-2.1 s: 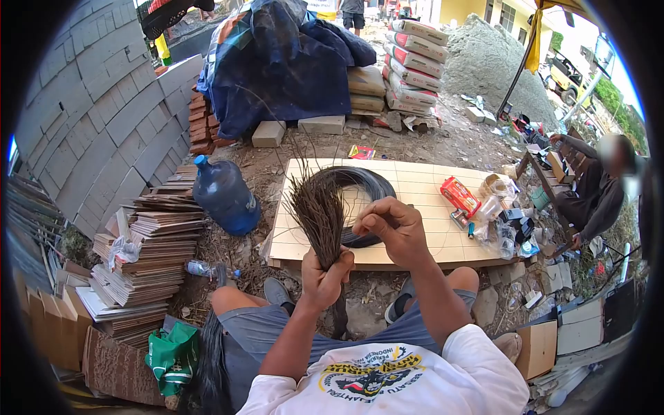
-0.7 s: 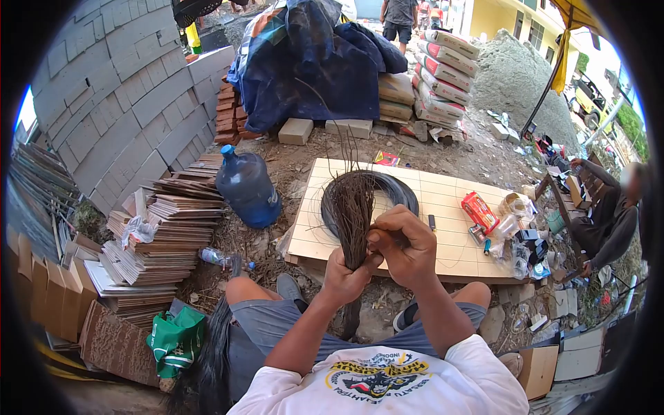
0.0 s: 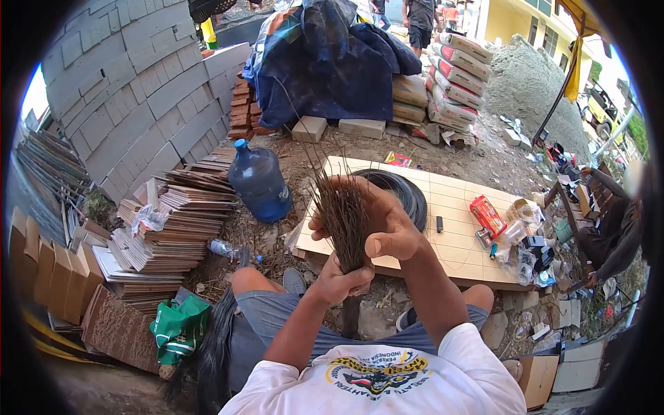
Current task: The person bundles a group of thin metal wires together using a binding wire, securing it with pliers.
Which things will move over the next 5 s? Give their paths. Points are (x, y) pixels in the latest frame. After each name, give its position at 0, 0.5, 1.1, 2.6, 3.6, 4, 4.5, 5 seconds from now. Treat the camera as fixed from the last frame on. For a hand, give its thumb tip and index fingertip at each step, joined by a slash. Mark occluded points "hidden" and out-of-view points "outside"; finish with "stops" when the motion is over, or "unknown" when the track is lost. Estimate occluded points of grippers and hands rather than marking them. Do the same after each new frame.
bundle of thin dark metal wires: (350, 252) (352, 256) (355, 255) (362, 260) (249, 254) (219, 261) (187, 258) (179, 298)
left hand: (368, 268)/(364, 272) (373, 279)/(370, 275) (373, 271)/(369, 269) (378, 278)/(371, 275) (255, 242)/(258, 240) (148, 199)/(173, 216) (112, 178)/(130, 190) (65, 226)/(83, 225)
right hand: (366, 242)/(324, 185) (314, 222)/(309, 219) (330, 185)/(340, 192) (358, 160)/(335, 203) (338, 312)/(342, 304) (337, 331)/(340, 326) (330, 343)/(328, 329) (314, 345)/(320, 341)

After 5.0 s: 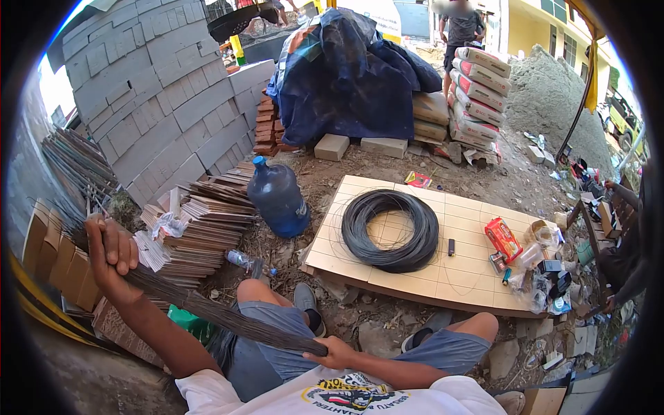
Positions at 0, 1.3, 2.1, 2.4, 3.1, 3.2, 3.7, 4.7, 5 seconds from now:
bundle of thin dark metal wires: (176, 296) (402, 204) (461, 245) (469, 245) (497, 223) (502, 222) (490, 235) (510, 253) (523, 240)
left hand: (85, 224)/(99, 226) (388, 291)/(380, 292) (390, 333)/(385, 323) (393, 319)/(384, 311) (391, 290)/(374, 245) (390, 294)/(377, 254) (400, 320)/(400, 306) (402, 302)/(408, 295) (389, 302)/(393, 295)
right hand: (305, 357)/(313, 355) (366, 200)/(370, 215) (511, 178)/(492, 203) (505, 190)/(490, 216) (478, 202)/(480, 214) (483, 201)/(485, 213) (503, 192)/(500, 214) (536, 212)/(520, 231) (516, 220)/(501, 210)

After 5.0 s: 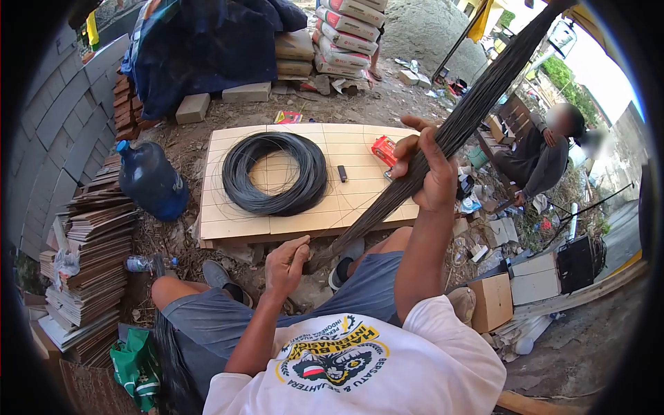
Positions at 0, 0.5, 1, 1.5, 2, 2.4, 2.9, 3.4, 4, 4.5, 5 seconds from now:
bundle of thin dark metal wires: (441, 148) (436, 132) (434, 126) (418, 138) (406, 149) (406, 149) (400, 146) (393, 146) (388, 136) (379, 144) (386, 143)
left hand: (305, 248)/(307, 239) (301, 258)/(302, 249) (305, 253)/(304, 242) (310, 259)/(309, 250) (305, 226)/(305, 217) (323, 229)/(323, 218) (330, 235)/(330, 227) (331, 232)/(334, 224) (326, 240)/(332, 227) (323, 239)/(326, 231) (322, 242)/(323, 235)
right hand: (431, 129)/(408, 123) (405, 138)/(395, 118) (387, 144)/(380, 134) (374, 148)/(368, 138) (379, 131)/(366, 126) (388, 120)/(366, 115) (376, 117)/(357, 114) (373, 116)/(352, 112) (366, 103)/(344, 102) (359, 106)/(343, 106) (370, 103)/(343, 88)

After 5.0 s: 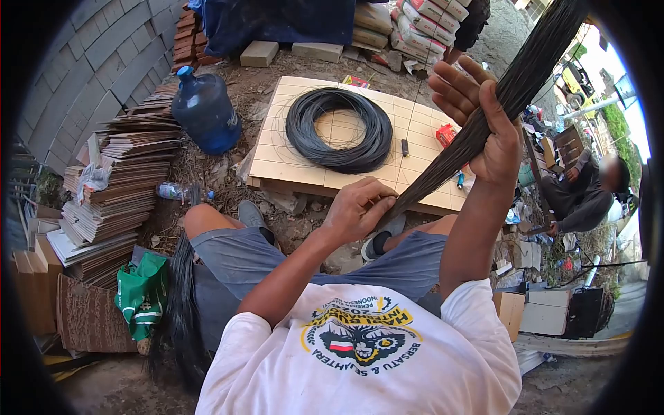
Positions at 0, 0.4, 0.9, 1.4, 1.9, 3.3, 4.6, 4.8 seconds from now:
bundle of thin dark metal wires: (486, 122) (487, 117) (484, 80) (473, 43) (487, 72) (488, 84) (514, 153) (508, 128)
left hand: (393, 200)/(395, 194) (384, 194)/(386, 188) (410, 187)/(400, 148) (399, 205)/(389, 168) (408, 184)/(401, 178) (406, 168)/(397, 169) (401, 196)/(386, 193) (391, 208)/(381, 202)
right hand: (489, 82)/(461, 62) (490, 84)/(461, 64) (455, 94)/(434, 86) (490, 40)/(468, 42) (472, 58)/(470, 74) (470, 54)/(458, 48) (566, 122)/(543, 117) (594, 98)/(573, 91)

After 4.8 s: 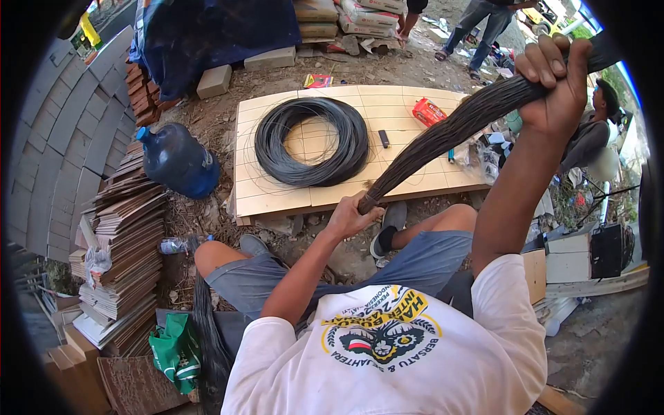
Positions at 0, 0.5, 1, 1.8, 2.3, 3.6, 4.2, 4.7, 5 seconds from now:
bundle of thin dark metal wires: (488, 106) (481, 123) (510, 157) (483, 149) (507, 114) (468, 189) (488, 192) stops
left hand: (383, 214)/(372, 210) (370, 222)/(360, 206) (371, 257)/(389, 273) (341, 226)/(391, 248) (336, 207)/(323, 192) (324, 210)/(322, 210) (349, 217)/(335, 198) (349, 226)/(336, 201) (336, 219)/(318, 200)
right hand: (586, 53)/(559, 49) (582, 33)/(571, 42) unknown

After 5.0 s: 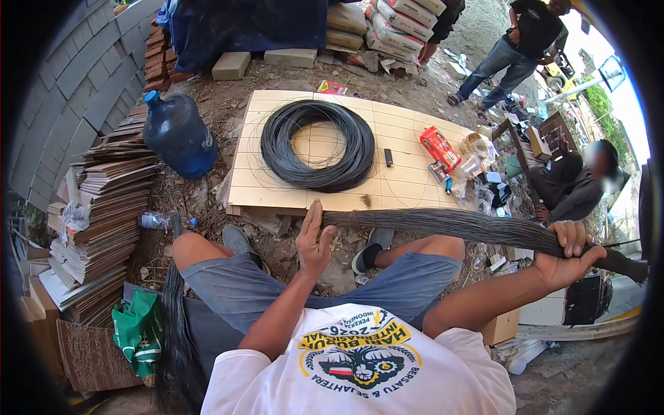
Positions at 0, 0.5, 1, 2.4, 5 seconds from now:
bundle of thin dark metal wires: (488, 228) (483, 223) (483, 225) (530, 252) hidden
left hand: (334, 226)/(319, 203) (337, 226)/(326, 203) (337, 233)/(330, 230) (341, 246)/(333, 245) unknown

